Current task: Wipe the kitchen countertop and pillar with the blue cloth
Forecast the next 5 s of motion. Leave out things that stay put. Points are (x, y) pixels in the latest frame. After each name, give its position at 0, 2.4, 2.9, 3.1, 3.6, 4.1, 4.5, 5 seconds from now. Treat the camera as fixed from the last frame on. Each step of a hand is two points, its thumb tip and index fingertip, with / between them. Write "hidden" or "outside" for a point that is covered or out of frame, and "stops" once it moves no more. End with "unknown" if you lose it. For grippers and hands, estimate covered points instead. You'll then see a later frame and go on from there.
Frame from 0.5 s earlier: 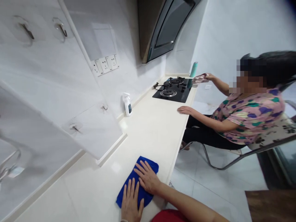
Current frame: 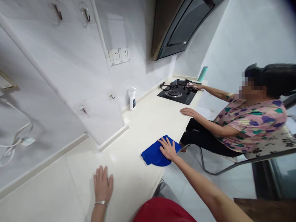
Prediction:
blue cloth: (160, 152) (131, 118) (160, 120) (172, 126) (159, 152) (139, 173) (130, 182) (128, 191)
right hand: (159, 146)/(158, 140) (127, 118)/(126, 115) (157, 119)/(157, 115) (168, 123)/(169, 119) (154, 149)/(156, 139) (147, 166)/(140, 160) (154, 159)/(149, 155) (155, 161)/(149, 156)

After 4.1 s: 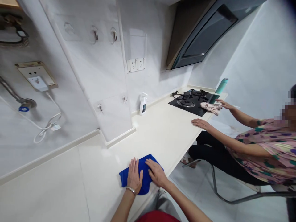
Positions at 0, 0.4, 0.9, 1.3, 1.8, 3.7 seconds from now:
blue cloth: (141, 175) (131, 181) (127, 189) (138, 187) (88, 202) hidden
left hand: (141, 170)/(138, 159) (131, 183)/(129, 171) (142, 190)/(142, 174) (150, 195)/(152, 179) (102, 191)/(100, 179) unknown
right hand: (149, 170)/(143, 162) (157, 164)/(152, 159) (158, 166)/(152, 160) (159, 165)/(153, 160) (158, 167)/(154, 161) (159, 166)/(154, 157)

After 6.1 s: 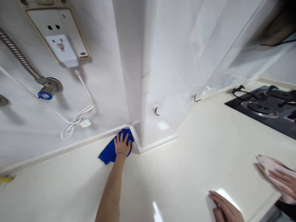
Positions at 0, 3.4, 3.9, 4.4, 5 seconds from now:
blue cloth: (117, 146) outside outside (89, 183) (162, 207)
left hand: (130, 141)/(127, 134) outside (42, 200)/(23, 207) (104, 173)/(97, 163) (180, 217)/(176, 192)

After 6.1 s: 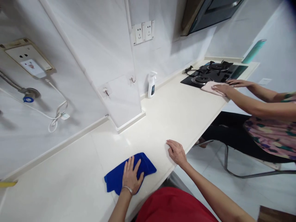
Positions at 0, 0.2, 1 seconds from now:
blue cloth: (130, 174) (124, 163) (147, 172)
left hand: (140, 172)/(139, 159) (135, 159)/(133, 149) (157, 179)/(160, 166)

